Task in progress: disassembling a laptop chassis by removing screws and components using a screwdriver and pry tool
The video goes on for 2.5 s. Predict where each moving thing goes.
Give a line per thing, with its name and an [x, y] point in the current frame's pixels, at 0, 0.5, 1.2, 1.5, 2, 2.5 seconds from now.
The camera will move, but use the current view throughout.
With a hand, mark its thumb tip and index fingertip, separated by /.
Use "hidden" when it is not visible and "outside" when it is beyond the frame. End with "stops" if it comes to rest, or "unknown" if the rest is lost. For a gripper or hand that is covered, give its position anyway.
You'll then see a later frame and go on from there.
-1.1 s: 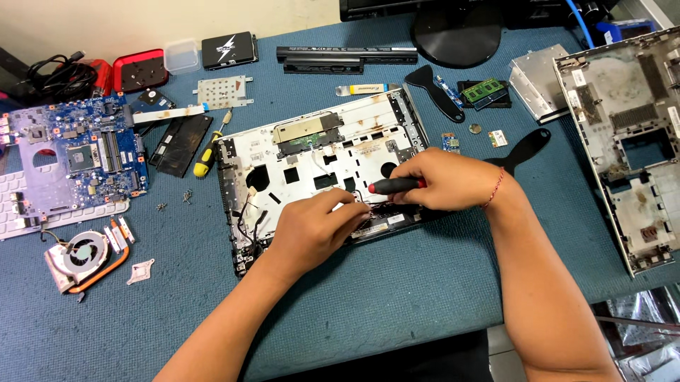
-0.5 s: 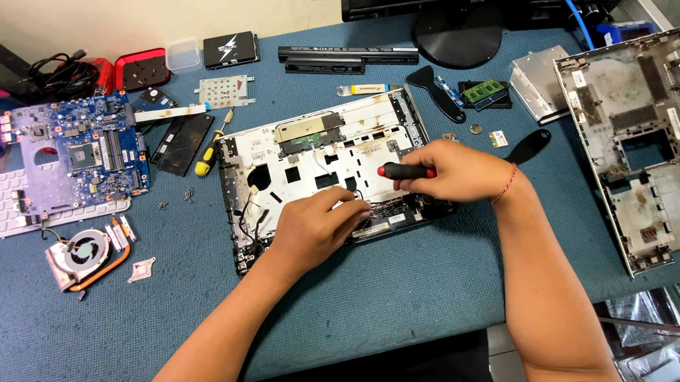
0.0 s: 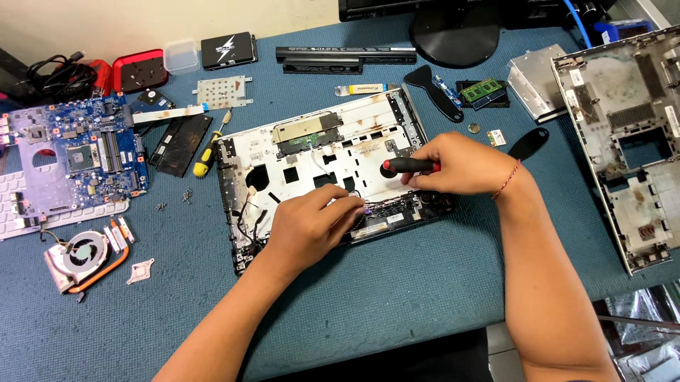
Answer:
black screwdriver with red cap: [410, 166] [421, 162] [409, 168] [394, 184] [384, 181] [381, 187]
thin black laptop cable: [377, 202] [378, 200] [378, 203] [376, 205] [369, 208] [366, 214]
left hand: [357, 205]/[359, 204] [348, 198]/[352, 199] [360, 211]/[361, 211] [360, 210]/[361, 211] [365, 240]/[359, 239] [357, 238]/[345, 241]
right hand: [413, 183]/[406, 183] [428, 187]/[420, 180] [419, 185]/[413, 181] [404, 199]/[400, 197] [387, 198]/[383, 192] [388, 197]/[386, 198]

